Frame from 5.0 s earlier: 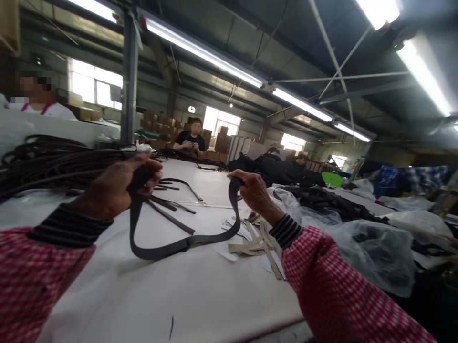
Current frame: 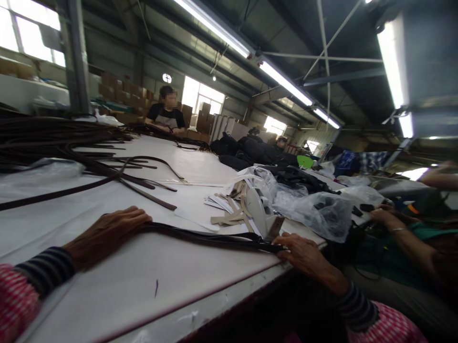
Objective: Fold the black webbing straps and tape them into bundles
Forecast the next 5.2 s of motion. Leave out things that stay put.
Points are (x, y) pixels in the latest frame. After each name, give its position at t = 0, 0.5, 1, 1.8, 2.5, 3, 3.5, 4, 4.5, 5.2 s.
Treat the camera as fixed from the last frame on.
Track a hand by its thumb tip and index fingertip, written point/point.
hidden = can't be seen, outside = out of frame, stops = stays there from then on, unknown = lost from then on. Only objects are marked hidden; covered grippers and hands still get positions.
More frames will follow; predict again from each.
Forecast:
black webbing strap: (204, 238) (190, 234) (189, 233) (188, 224) (192, 221) (193, 220) (193, 229) (176, 232) (183, 227) (185, 228)
left hand: (140, 222)/(151, 227) (143, 222)/(152, 226) (145, 221)/(148, 224) (145, 231)/(151, 228) (149, 246)/(174, 243) (169, 248)/(169, 244) (185, 237)/(172, 244) (186, 234)/(174, 242) (179, 237)/(185, 238) (177, 235)/(174, 235)
right hand: (280, 250)/(272, 245) (227, 249)/(228, 244) (237, 237)/(233, 241) (234, 244)/(226, 245) (229, 247)/(219, 251) (229, 248)/(219, 251) (208, 259)/(190, 254) (188, 239)/(192, 240) (186, 246)/(188, 235) (193, 241)/(199, 234)

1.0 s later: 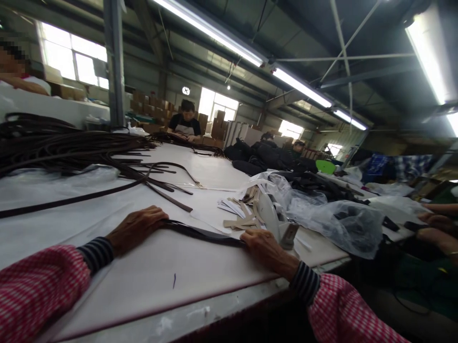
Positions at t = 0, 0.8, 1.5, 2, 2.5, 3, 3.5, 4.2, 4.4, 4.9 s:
black webbing strap: (204, 234) (203, 225) (206, 222) (208, 222) (207, 230) (193, 232) (199, 228) stops
left hand: (167, 220)/(169, 224) (167, 229)/(171, 227) (170, 242)/(190, 242) (187, 246)/(186, 243) (200, 237)/(189, 243) (202, 234)/(190, 241) (195, 237)/(200, 238) (194, 235)/(191, 235) (194, 234)/(191, 237) (191, 231)/(195, 222)
right hand: (249, 242)/(245, 246) (246, 248)/(238, 248) (241, 250)/(232, 253) (241, 251)/(232, 254) (221, 260)/(204, 253) (203, 239)/(207, 241) (201, 246)/(203, 236) (208, 242)/(213, 236) (205, 238)/(214, 236) (202, 235)/(210, 234)

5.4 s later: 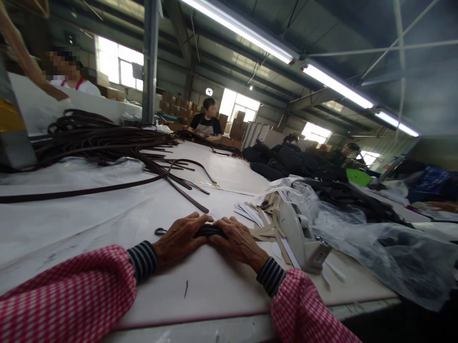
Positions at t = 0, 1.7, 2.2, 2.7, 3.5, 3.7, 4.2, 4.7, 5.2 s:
black webbing strap: (209, 231) hidden hidden (222, 233) (224, 231) (227, 234) (231, 237) (227, 239) (226, 240)
white paper strip with tape: (335, 271) (338, 267) (317, 246) (343, 250) (238, 242) (235, 251) (233, 234) (231, 234) (230, 237)
right hand: (211, 238)/(214, 230) (346, 278)/(340, 280) (327, 259)/(321, 252) (349, 250)/(345, 245) (241, 252)/(245, 245) (243, 267)/(239, 266) (234, 246)/(229, 250) (232, 234)/(236, 225) (233, 235)/(232, 231)

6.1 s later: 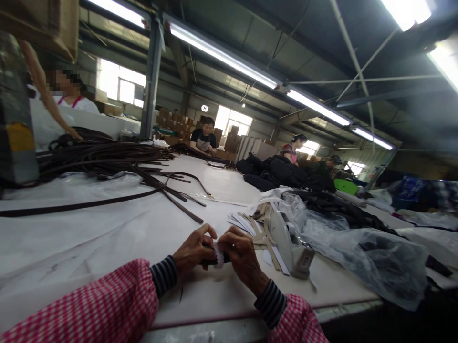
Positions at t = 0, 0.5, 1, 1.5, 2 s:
black webbing strap: (213, 256) (217, 261) (220, 261) (219, 256) (225, 257)
left hand: (217, 256)/(215, 239) (219, 261)/(216, 250) (223, 262)/(218, 250) (211, 257)/(218, 239) (220, 249)/(219, 247)
right hand: (221, 243)/(219, 252) (220, 242)/(221, 252) (218, 251)/(220, 263) (219, 241)/(221, 249) (221, 234)/(225, 246)

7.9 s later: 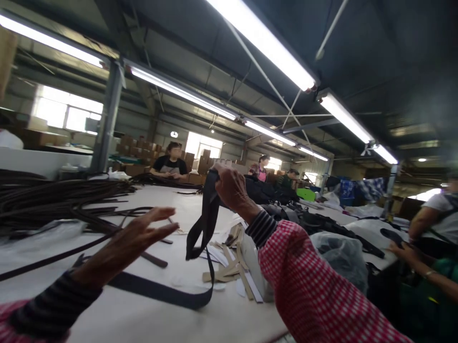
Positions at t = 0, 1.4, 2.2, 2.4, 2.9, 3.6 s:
black webbing strap: (206, 233) (253, 246) (248, 248) (266, 253) (257, 240) (260, 249)
left hand: (174, 219)/(173, 210) (219, 288)/(229, 268) (226, 271)/(222, 287) (242, 302)/(241, 307) (254, 233)/(244, 220) (256, 237)/(248, 235)

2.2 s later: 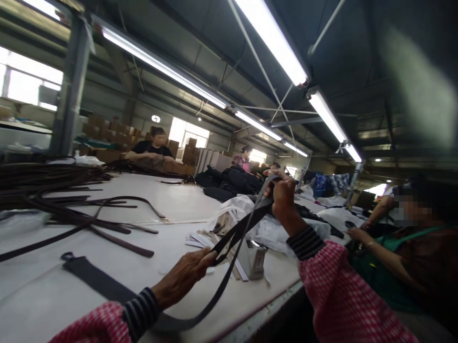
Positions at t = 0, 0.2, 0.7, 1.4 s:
black webbing strap: (240, 233) (257, 238) (250, 226) (252, 233)
left hand: (218, 255)/(213, 269) (234, 281)/(231, 286) (249, 219)/(238, 208) (250, 223)/(242, 221)
right hand: (269, 173)/(268, 173) (275, 177)/(274, 178) (242, 202)/(235, 196) (235, 219)/(234, 201)

